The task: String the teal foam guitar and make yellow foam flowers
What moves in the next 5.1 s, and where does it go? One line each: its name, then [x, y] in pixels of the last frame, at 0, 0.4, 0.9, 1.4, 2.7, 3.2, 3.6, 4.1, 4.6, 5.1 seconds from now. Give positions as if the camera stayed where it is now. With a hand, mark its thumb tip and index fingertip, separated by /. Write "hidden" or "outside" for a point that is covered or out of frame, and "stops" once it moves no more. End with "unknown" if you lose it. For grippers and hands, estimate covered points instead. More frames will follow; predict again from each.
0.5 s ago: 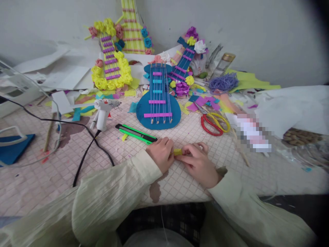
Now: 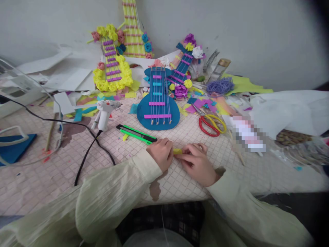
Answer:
small yellow foam strip: [177, 151] [177, 152] [177, 153] [176, 151] [174, 136] [167, 131] [168, 132] [169, 133] stops
left hand: [171, 152]/[170, 154] [170, 152]/[170, 154] [171, 154]/[174, 153] [174, 154]/[173, 153] [171, 139]/[172, 139] [168, 134]/[168, 132] [167, 136]/[168, 133] [169, 136]/[169, 136] [167, 137]/[170, 138] [166, 139]/[170, 138]
right hand: [181, 157]/[175, 159] [185, 158]/[178, 160] [186, 157]/[179, 155] [180, 153]/[176, 154] [173, 139]/[170, 138] [170, 129]/[168, 131] [172, 130]/[170, 131] [171, 132]/[170, 133] [172, 132]/[170, 133] [175, 128]/[173, 130]

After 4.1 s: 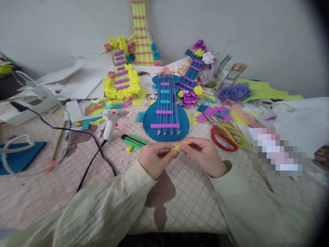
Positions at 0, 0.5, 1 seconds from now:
right hand: [180, 146]/[179, 147] [181, 146]/[179, 148] [185, 142]/[182, 144]

